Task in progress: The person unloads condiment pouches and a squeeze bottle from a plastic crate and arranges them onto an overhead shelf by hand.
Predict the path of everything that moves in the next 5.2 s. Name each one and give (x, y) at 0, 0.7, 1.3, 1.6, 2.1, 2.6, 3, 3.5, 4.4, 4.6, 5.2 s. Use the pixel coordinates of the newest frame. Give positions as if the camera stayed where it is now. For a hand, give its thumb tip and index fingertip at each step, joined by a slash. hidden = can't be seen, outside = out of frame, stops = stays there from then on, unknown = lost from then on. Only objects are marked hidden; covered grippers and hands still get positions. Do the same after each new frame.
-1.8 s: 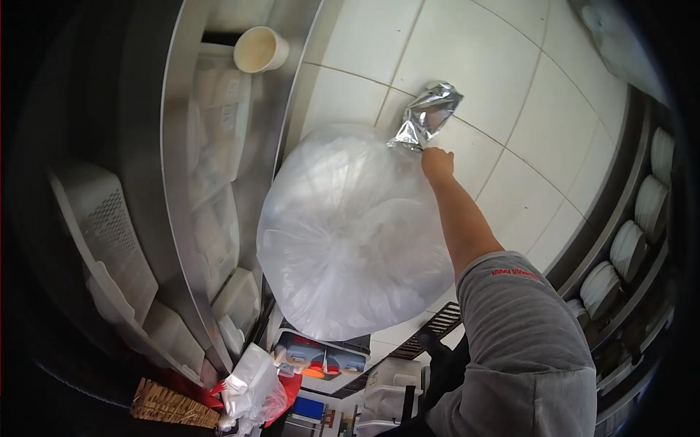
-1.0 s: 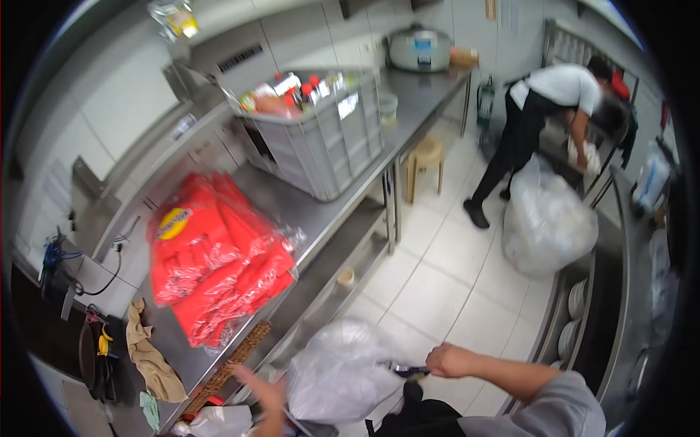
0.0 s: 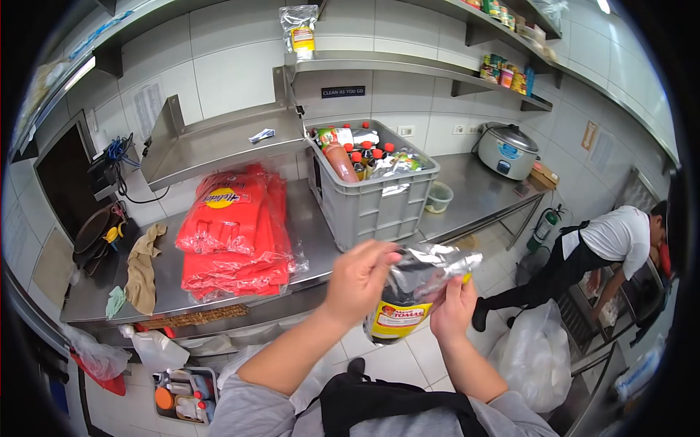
silver Mang Tomas sauce pouch with yellow label: (413, 291) (319, 199) (337, 257) (336, 260) (326, 250) (313, 179) (355, 21) (295, 32) (332, 14) (345, 16) (360, 26)
left hand: (391, 252)/(393, 249) (306, 219)/(317, 215) (289, 227)/(296, 225) (282, 235)/(290, 234) (289, 251)/(301, 250) (281, 213)/(295, 208) (262, 223)/(271, 214) (244, 243)/(247, 235) (316, 65)/(304, 57) (335, 57)/(319, 39) (345, 60)/(354, 52)
right hand: (454, 282)/(442, 269) (338, 161)/(326, 170) (301, 214)/(302, 223) (302, 223)/(307, 232) (310, 230)/(307, 245) (332, 141)/(321, 145) outside (308, 22)/(308, 25) outside outside (381, 9)/(370, 9)

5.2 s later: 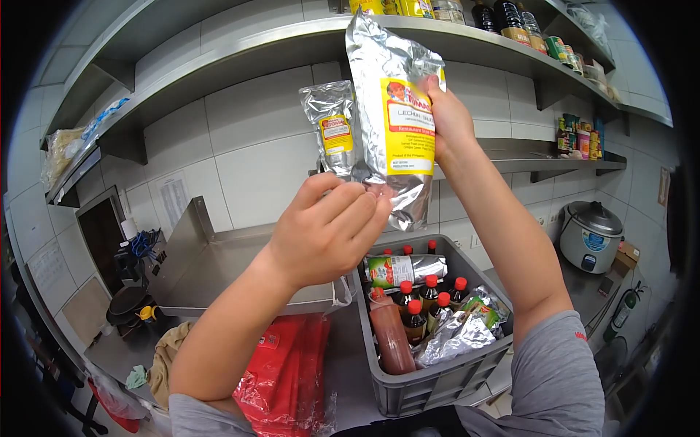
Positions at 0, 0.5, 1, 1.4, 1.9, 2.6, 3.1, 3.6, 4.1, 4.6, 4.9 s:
silver Mang Tomas sauce pouch with yellow label: (398, 120) (404, 125) (406, 143) (408, 150) (393, 159) (389, 158) (366, 126) (346, 113) (335, 124) (337, 151) (337, 151)
left hand: (367, 216)/(382, 196) (340, 220)/(355, 206) (377, 233)/(358, 226) (367, 219)/(359, 235) (352, 268)/(340, 257) (357, 256)/(367, 257) (334, 192)/(345, 190) (234, 204)/(249, 188) (230, 233)/(233, 216) (330, 309)/(332, 300) (399, 344)/(402, 336)
right hand: (432, 77)/(415, 79) (447, 80)/(414, 80) (454, 85)/(438, 85) (454, 88)/(434, 82) (442, 93)/(424, 98) (451, 119)/(429, 128) (412, 77)/(399, 85) (371, 79)/(368, 84) (356, 104)/(360, 111) (421, 259)/(418, 255) (425, 266)/(424, 257)

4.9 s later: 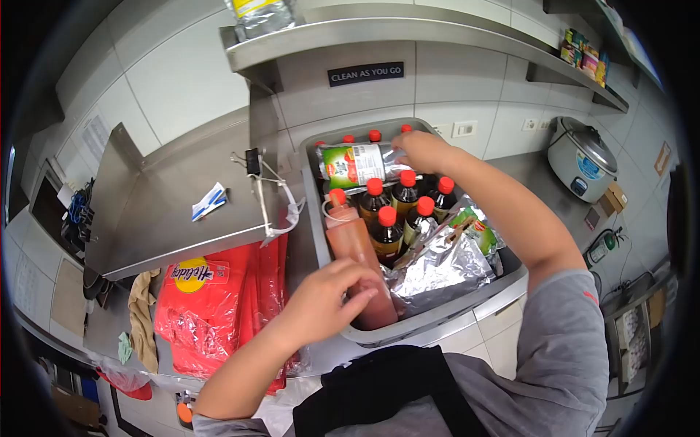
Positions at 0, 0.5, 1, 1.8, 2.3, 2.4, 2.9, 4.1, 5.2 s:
green-label Del Monte sauce pouch: (365, 163) (364, 169) (398, 121) (544, 174) (580, 147) (580, 140) (557, 114) outside hidden
left hand: (369, 295)/(372, 282) (386, 300)/(386, 286) (377, 250)/(370, 227) (491, 38)/(496, 70) (564, 103)/(526, 82) (536, 141)/(525, 134) (510, 180)/(509, 174) (377, 235)/(371, 213) (396, 253)/(399, 247)
right hand: (400, 162)/(399, 149) (334, 160)/(342, 146) (406, 95)/(409, 102) (570, 105)/(568, 119) (578, 131)/(566, 148) (589, 127)/(578, 145) (580, 107)/(571, 118) outside (471, 234)/(469, 221)

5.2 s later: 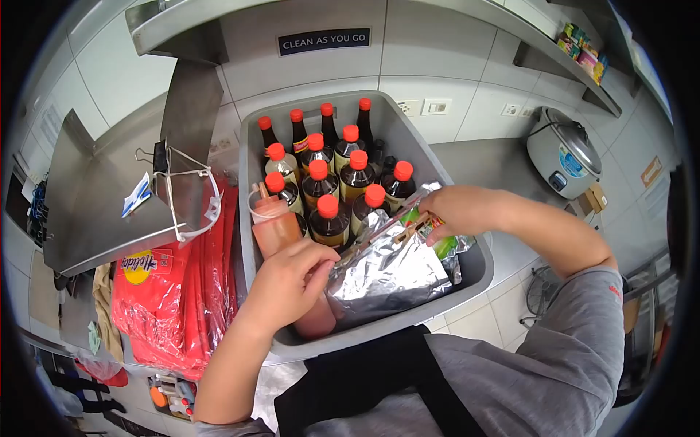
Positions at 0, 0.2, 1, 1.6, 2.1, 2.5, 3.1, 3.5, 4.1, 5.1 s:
green-label Del Monte sauce pouch with clothespin: (387, 268) (390, 268) (390, 271) (306, 279) (361, 361) hidden outside outside stops
green-label Del Monte sauce pouch: (446, 244) (446, 244) (446, 244) (446, 244) (446, 244) (446, 244) (446, 244) (446, 244) (407, 248) (587, 113)
left hand: (324, 261)/(327, 254) (349, 276)/(353, 265) (362, 210)/(366, 217) (325, 119)/(343, 120) (350, 21)/(391, 25) (260, 167)/(272, 155) (298, 177)/(293, 159) (309, 189)/(295, 165) (365, 239)/(360, 221) (543, 1)/(533, 10)
right hand: (424, 237)/(424, 220) (414, 239)/(416, 230) (426, 264)/(438, 255) (379, 228)/(344, 215) (465, 205)/(396, 195) unknown

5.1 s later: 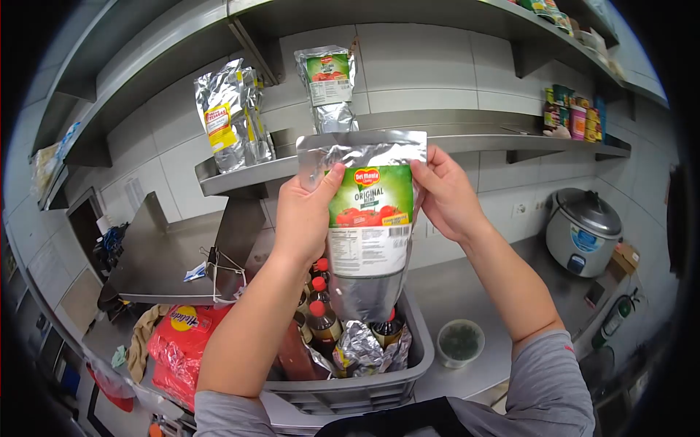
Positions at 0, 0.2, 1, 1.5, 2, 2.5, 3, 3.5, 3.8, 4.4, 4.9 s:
green-label Del Monte sauce pouch: (367, 224) (403, 166) (365, 132) (389, 74) (378, 87) (395, 88) (364, 74) stops
silver Mang Tomas sauce pouch with yellow label: (358, 347) (358, 347) (358, 347) (358, 347) (358, 347) (358, 347) (358, 347) (359, 346) (358, 354) (324, 303) (289, 231)
left hand: (339, 164)/(349, 168) (366, 114)/(371, 124) (355, 212)/(365, 212) (336, 259)/(323, 242) (342, 277)/(320, 251) (341, 277)/(316, 250) (318, 274)/(307, 254) (346, 322)/(357, 313) (345, 322)/(348, 320) (291, 264)/(284, 265) (242, 168)/(238, 163)
right hand: (417, 151)/(402, 154) (428, 105)/(423, 114) (414, 65)/(394, 69) (411, 28)/(408, 35) (383, 104)/(399, 95) (408, 115)/(412, 113) (399, 109)/(403, 107) (379, 333)/(383, 323) (371, 340)/(384, 328) (351, 293)/(363, 287) (316, 149)/(305, 156)

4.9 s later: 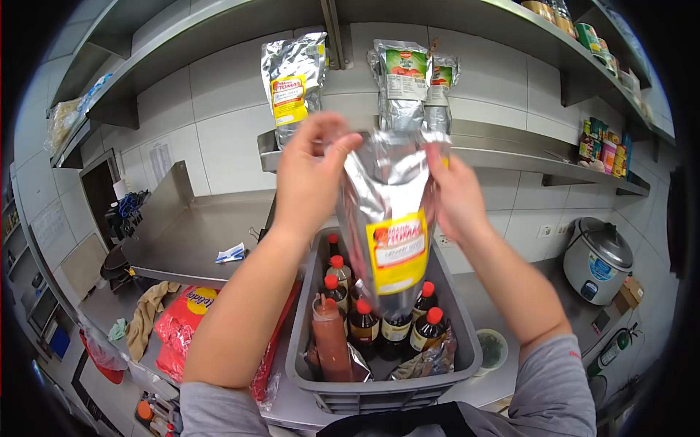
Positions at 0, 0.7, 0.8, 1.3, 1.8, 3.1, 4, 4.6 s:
silver Mang Tomas sauce pouch with yellow label: (392, 224) (364, 87) (359, 91) (348, 95) (348, 89) hidden (365, 96) (365, 96)
silver Mang Tomas sauce pouch with yellow label: (427, 362) (427, 362) (427, 362) (427, 362) (427, 362) (430, 366) (431, 241) (432, 225)
left hand: (357, 145)/(348, 139) (330, 262)/(309, 238) (333, 263)/(311, 238) (342, 273)/(318, 242) (348, 279)/(326, 245) (426, 378)/(409, 374) (405, 302)/(415, 302) (408, 294)/(416, 297)
right hand: (434, 144)/(415, 148) (384, 43)/(394, 49) (368, 59)/(395, 51) (350, 134)/(348, 77) (353, 129)/(336, 86) (447, 352)/(448, 352) (437, 170)/(434, 168) (433, 142)/(431, 143)

